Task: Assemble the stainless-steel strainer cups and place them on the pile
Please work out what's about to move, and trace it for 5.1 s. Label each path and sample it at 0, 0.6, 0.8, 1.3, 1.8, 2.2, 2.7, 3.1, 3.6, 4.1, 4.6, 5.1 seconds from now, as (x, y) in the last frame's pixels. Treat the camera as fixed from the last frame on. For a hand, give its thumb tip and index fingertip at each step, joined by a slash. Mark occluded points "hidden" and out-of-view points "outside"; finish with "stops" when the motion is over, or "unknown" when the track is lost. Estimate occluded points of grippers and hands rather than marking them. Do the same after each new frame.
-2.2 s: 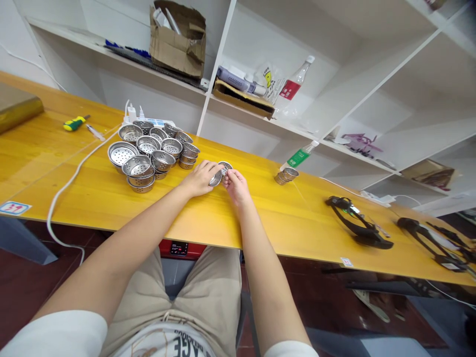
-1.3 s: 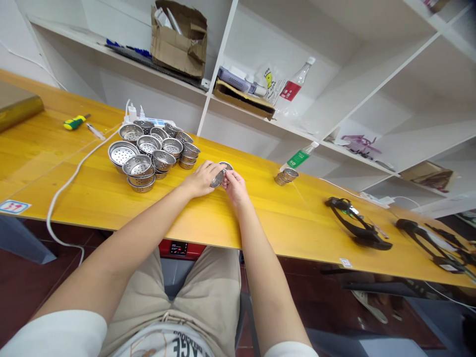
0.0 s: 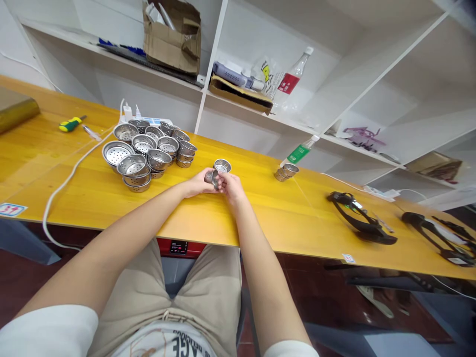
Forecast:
small perforated steel strainer cup: (212, 178) (212, 180) (211, 181) (212, 181) (210, 179) (209, 180) (208, 181) (208, 180) (207, 174) (189, 171) (177, 169) (176, 169)
left hand: (218, 191)/(217, 174) (216, 182)/(216, 173) (215, 183)/(216, 174) (214, 184)/(216, 175) (213, 176)/(213, 171) (215, 173)/(214, 173) (209, 179)/(213, 176) (206, 180)/(212, 174) (209, 175)/(213, 172) (216, 187)/(218, 181) (209, 183)/(205, 175) (207, 182)/(210, 174)
right hand: (216, 170)/(217, 178) (216, 169)/(218, 179) (215, 170)/(218, 180) (214, 171)/(217, 182) (213, 171)/(220, 174) (211, 176)/(220, 178) (209, 181)/(218, 181) (210, 180)/(219, 180) (210, 181)/(214, 178) (228, 175)/(227, 176) (235, 177)/(234, 176) (223, 172)/(223, 170)

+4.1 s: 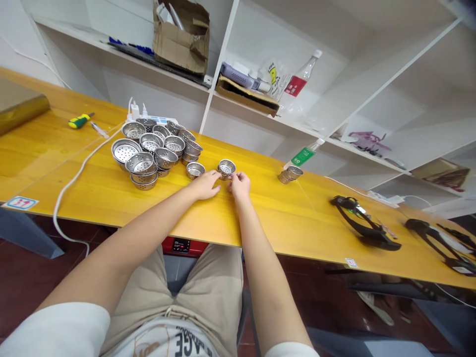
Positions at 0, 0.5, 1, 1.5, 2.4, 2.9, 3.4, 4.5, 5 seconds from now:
small perforated steel strainer cup: (195, 171) (182, 167) stops
small perforated steel strainer cup: (227, 168) (227, 168) (226, 167) (225, 170) (214, 172) stops
left hand: (220, 187)/(222, 181) (213, 182)/(210, 175) (212, 182)/(214, 174) (217, 181)/(218, 158) (217, 182)/(216, 161) (217, 182)/(216, 161) (217, 183)/(216, 162) stops
right hand: (233, 176)/(232, 176) (240, 177)/(239, 176) (228, 172)/(228, 170) (229, 170)/(228, 169) (233, 188)/(232, 191) (234, 184)/(234, 190) (245, 176)/(243, 171) (237, 168)/(229, 179) (228, 169)/(227, 178)

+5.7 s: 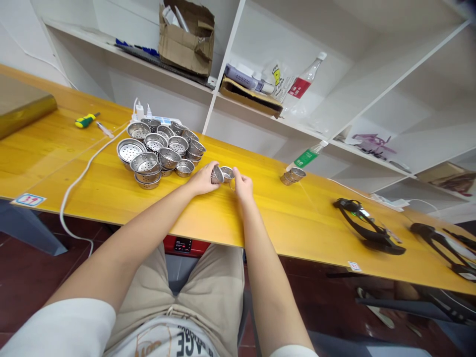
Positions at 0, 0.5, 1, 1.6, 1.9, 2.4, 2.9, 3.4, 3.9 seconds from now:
left hand: (218, 185)/(219, 165) (212, 178)/(220, 164) (217, 179)/(224, 167) (220, 182)/(222, 165) (224, 178)/(221, 168) (218, 160)/(220, 173) (218, 164)/(220, 173) (219, 164)/(221, 173) (216, 159)/(218, 172)
right hand: (234, 166)/(236, 183) (231, 149)/(232, 169) (235, 154)/(235, 173) (228, 155)/(230, 174) (224, 157)/(226, 173) (216, 161)/(220, 176) stops

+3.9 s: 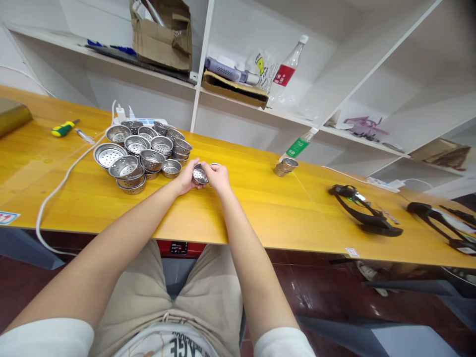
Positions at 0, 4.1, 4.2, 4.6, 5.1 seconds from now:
small perforated steel strainer cup: (200, 175) (168, 164) stops
left hand: (202, 157)/(205, 170) (212, 183)/(211, 185) (212, 183)/(211, 185) (208, 188)/(211, 189) (209, 181)/(209, 182)
right hand: (201, 160)/(206, 176) (155, 168)/(157, 166) (154, 168)/(155, 167) (151, 166)/(145, 165) (200, 154)/(197, 154)

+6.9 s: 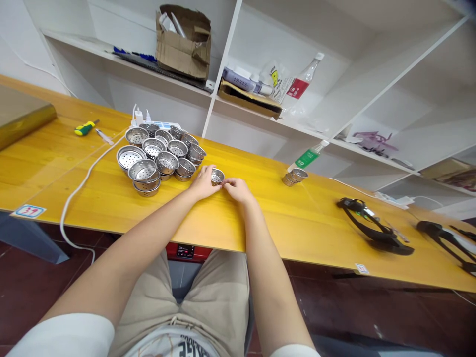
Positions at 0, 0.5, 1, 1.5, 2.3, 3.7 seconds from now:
left hand: (221, 186)/(216, 167) (218, 186)/(217, 170) (218, 185)/(216, 170) (218, 185)/(216, 170) (217, 186)/(218, 167) (226, 187)/(225, 175)
right hand: (226, 185)/(220, 187) (233, 195)/(236, 197) (231, 192)/(233, 195) (232, 197)/(234, 194) (234, 164)/(234, 174) (222, 168)/(222, 183)

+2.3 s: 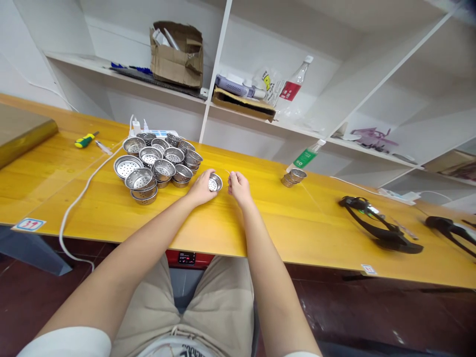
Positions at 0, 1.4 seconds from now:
right hand: (231, 168)/(231, 179) (219, 173)/(220, 188)

